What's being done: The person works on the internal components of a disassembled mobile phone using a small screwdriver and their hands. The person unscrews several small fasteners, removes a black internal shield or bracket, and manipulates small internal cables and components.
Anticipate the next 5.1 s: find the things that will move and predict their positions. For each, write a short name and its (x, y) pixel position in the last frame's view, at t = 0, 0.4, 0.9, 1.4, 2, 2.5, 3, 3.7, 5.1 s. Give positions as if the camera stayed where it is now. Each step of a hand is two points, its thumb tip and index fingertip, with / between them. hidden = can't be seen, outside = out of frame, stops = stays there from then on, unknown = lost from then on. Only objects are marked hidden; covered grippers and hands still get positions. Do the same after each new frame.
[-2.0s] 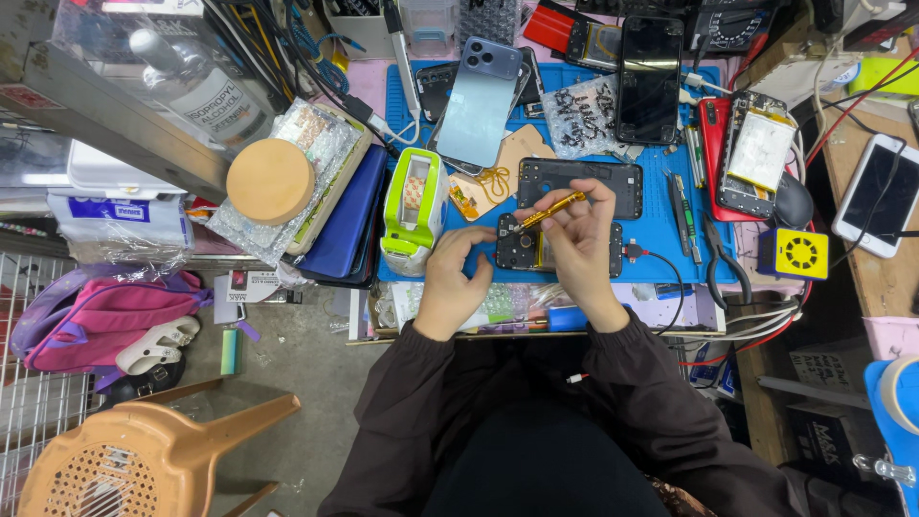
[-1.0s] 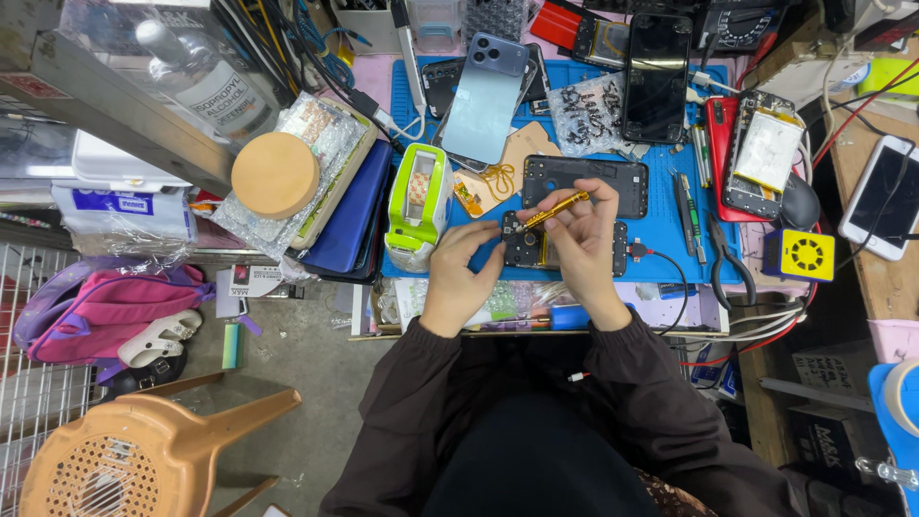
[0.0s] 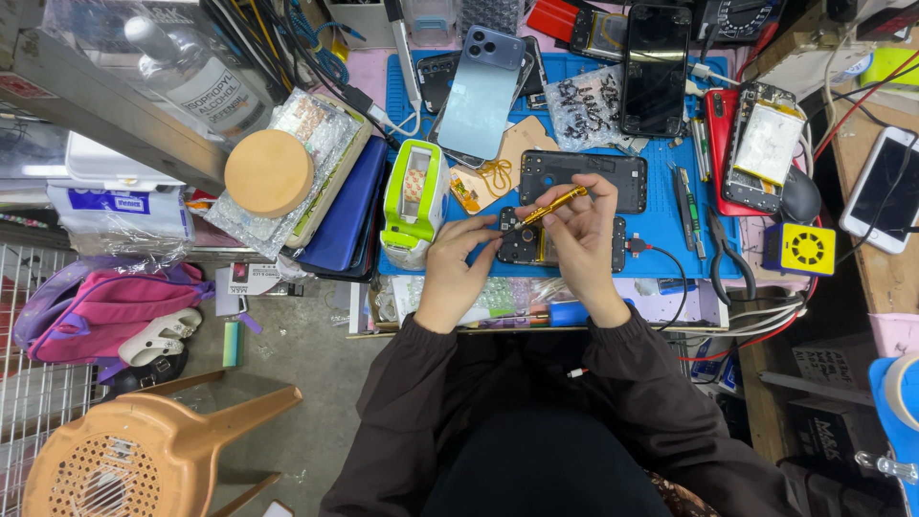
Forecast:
gold precision screwdriver: (550, 207) (580, 224) (584, 259) (580, 277) (567, 273) (558, 206) (540, 201) (519, 229) hidden
left hand: (497, 244)/(498, 232) (500, 251)/(512, 243) (498, 262)/(512, 254) (498, 274)/(507, 264) (496, 283)/(505, 272) (504, 276)/(504, 255) (510, 269)/(505, 253) (508, 270)/(507, 251) (499, 248)/(497, 230)
right hand: (545, 215)/(572, 177) (577, 236)/(623, 200) (576, 266)/(636, 243) (569, 286)/(638, 266) (563, 283)/(618, 253) (552, 217)/(588, 170) (537, 214)/(566, 166) (511, 231)/(511, 199) (502, 235)/(491, 210)

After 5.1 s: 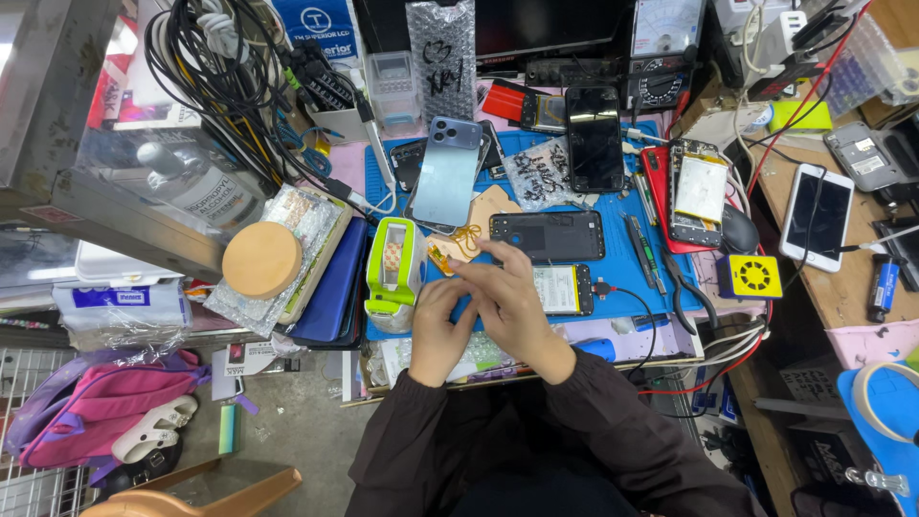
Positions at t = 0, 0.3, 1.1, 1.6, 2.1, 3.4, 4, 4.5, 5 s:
gold precision screwdriver: hidden hidden (565, 221) (562, 221) (531, 228) (527, 249) (526, 249) (525, 249) (501, 275)
right hand: (474, 292)/(460, 272) (473, 289)/(465, 261) (560, 224)/(578, 198) (561, 222)/(585, 194) (533, 228)/(549, 200) (529, 248)/(542, 220) (528, 249)/(540, 220) (529, 251)/(543, 220) (509, 284)/(505, 265)

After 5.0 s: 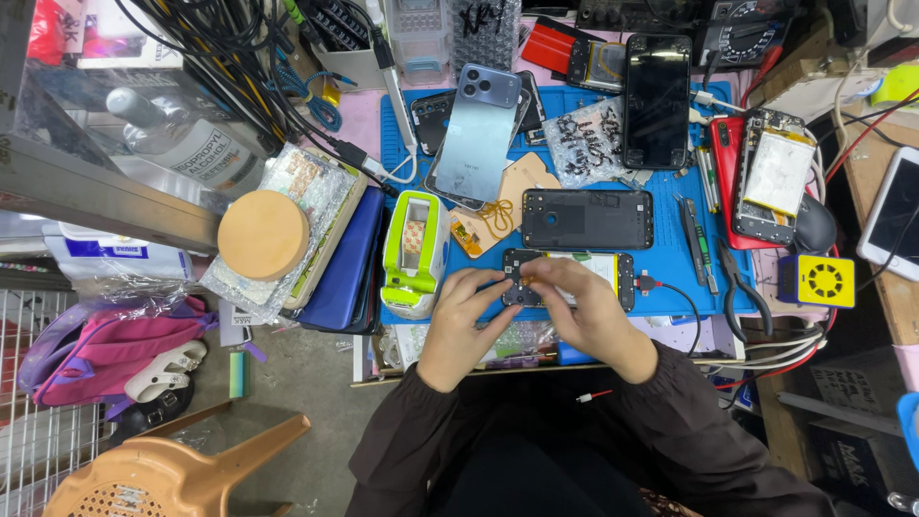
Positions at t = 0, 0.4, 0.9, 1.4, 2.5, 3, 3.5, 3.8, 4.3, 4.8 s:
gold precision screwdriver: (534, 277) (531, 277) hidden hidden hidden (709, 239) (580, 215) (595, 210) (579, 209) (613, 231)
left hand: (516, 309)/(509, 284) (508, 299)/(500, 281) (502, 303)/(492, 275) (503, 301)/(510, 274) (517, 319)/(511, 258) (521, 327)/(521, 286) (520, 325)/(516, 291) (506, 315)/(497, 270) (503, 310)/(493, 267) (508, 307)/(512, 295)
right hand: (542, 287)/(540, 267) (517, 300)/(501, 280) (489, 294)/(486, 273) (505, 311)/(490, 284) (516, 304)/(511, 278) (677, 243)/(686, 232) (592, 230)/(592, 207) (596, 211)/(615, 190) (582, 212)/(597, 192) (627, 230)/(656, 195)

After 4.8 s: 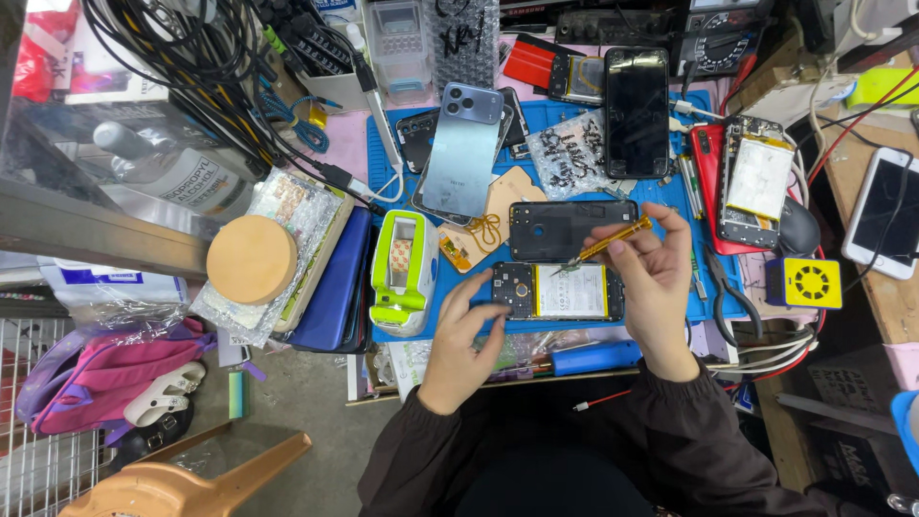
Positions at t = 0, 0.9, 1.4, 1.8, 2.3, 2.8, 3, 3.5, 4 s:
gold precision screwdriver: (602, 244) (572, 229) (562, 232) (558, 245) (557, 247) (545, 248) (558, 246) (539, 258) (585, 231)
left hand: (501, 323)/(504, 310) (528, 293)/(529, 271) (529, 293)/(530, 270) (526, 292)/(522, 268) (521, 294)/(514, 263) (518, 299)/(513, 269) (516, 299)/(512, 270) (518, 304)/(514, 276) (516, 310)/(514, 275)
right hand: (616, 243)/(643, 207) (576, 236)/(591, 191) (564, 240)/(574, 197) (535, 254)/(561, 224) (537, 253)/(553, 225) (552, 259)/(559, 239) (545, 243)/(565, 222) (522, 260)/(536, 234) (571, 230)/(613, 207)

